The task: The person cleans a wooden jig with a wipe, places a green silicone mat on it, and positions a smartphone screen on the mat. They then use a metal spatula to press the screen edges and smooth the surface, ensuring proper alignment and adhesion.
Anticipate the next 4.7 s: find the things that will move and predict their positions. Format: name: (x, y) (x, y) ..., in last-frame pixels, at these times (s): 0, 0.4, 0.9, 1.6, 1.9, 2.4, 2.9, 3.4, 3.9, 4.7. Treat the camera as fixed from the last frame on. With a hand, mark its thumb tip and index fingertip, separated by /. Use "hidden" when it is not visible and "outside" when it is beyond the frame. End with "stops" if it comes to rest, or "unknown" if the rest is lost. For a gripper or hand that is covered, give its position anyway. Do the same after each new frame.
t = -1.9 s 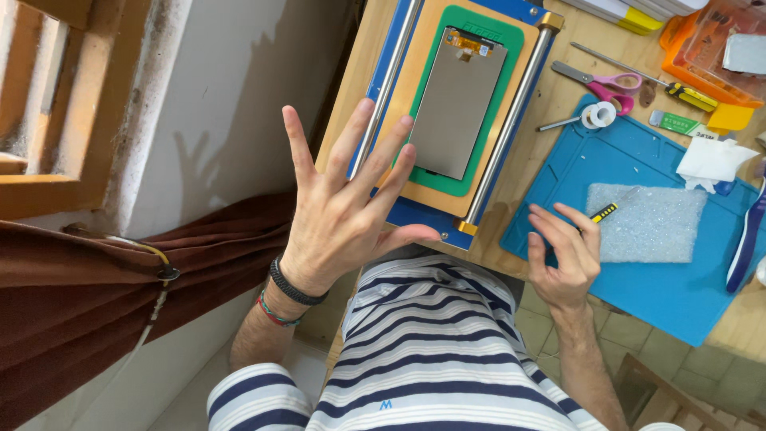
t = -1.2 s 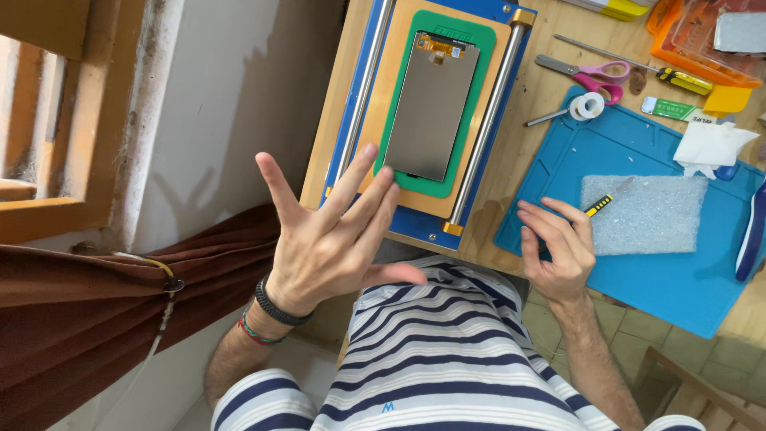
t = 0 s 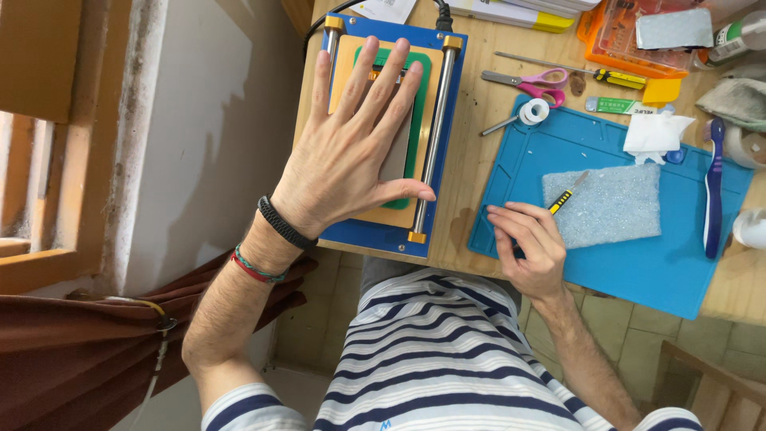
left hand: (443, 203)/(420, 66) (437, 200)/(416, 69) (437, 207)/(419, 75) (434, 209)/(419, 78) (433, 208)/(417, 77) (433, 207)/(417, 79) (430, 209)/(415, 84) (431, 206)/(416, 83) (431, 206)/(418, 84) (426, 286)/(416, 178)

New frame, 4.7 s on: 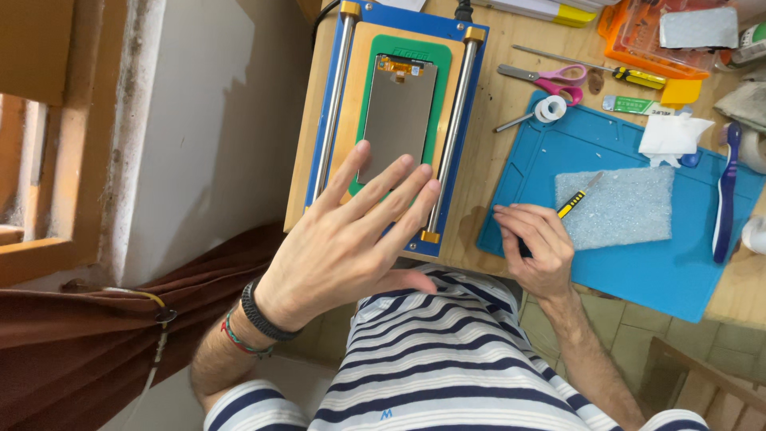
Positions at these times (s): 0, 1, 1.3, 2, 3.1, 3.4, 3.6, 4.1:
left hand: (440, 287)/(435, 177) (416, 305)/(414, 180) (427, 307)/(420, 174) (433, 303)/(422, 171) (427, 296)/(425, 172) (420, 298)/(417, 184) (383, 292)/(363, 176) (393, 274)/(364, 168)
right hand: (505, 221)/(496, 217) (505, 221)/(497, 217) (504, 222)/(496, 217) (506, 221)/(497, 217) (506, 223)/(496, 217) (506, 223)/(496, 217) (504, 224)/(499, 210) (397, 228)/(393, 165)

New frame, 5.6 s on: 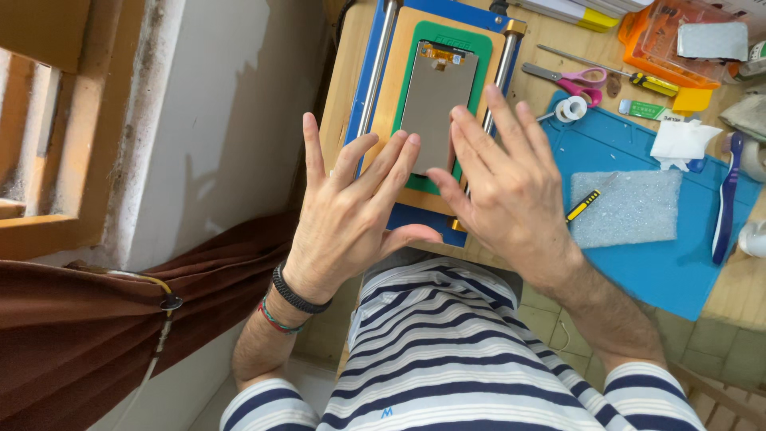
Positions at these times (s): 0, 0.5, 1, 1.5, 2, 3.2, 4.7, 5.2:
left hand: (446, 242)/(415, 136) (445, 232)/(414, 140) (447, 205)/(417, 119) (472, 177)/(430, 68) (451, 266)/(408, 173) (478, 262)/(473, 179) (465, 225)/(472, 218) (441, 242)/(387, 260)
right hand: (427, 170)/(452, 124) (553, 201)/(555, 212) (503, 214)/(528, 246) stops

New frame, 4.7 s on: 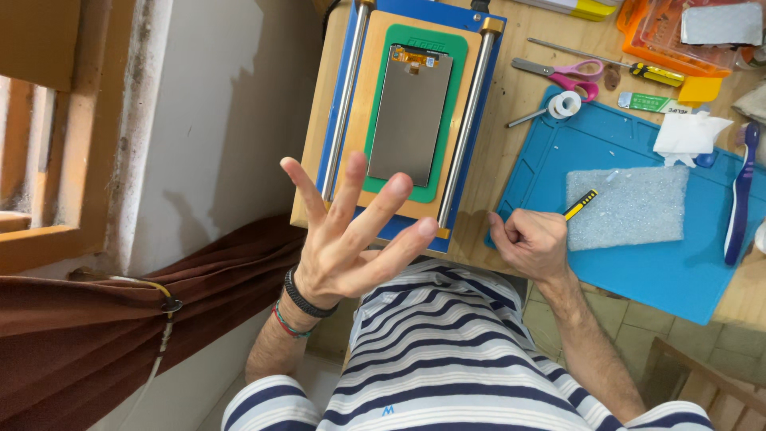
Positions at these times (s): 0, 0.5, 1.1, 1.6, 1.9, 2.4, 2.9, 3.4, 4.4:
left hand: (435, 232)/(433, 228) (404, 252)/(355, 270) (384, 220)/(367, 258) (437, 219)/(393, 240) (454, 194)/(413, 223) (443, 198)/(410, 208) (412, 207)/(395, 215) (441, 222)/(423, 234) (437, 226)/(425, 231)
right hand: (492, 213)/(520, 244) (492, 212)/(519, 242) (490, 211)/(517, 242) (486, 229)/(519, 255) (485, 241)/(520, 261) (488, 224)/(523, 251) (491, 221)/(520, 250) (490, 239)/(523, 260) (495, 217)/(524, 249)

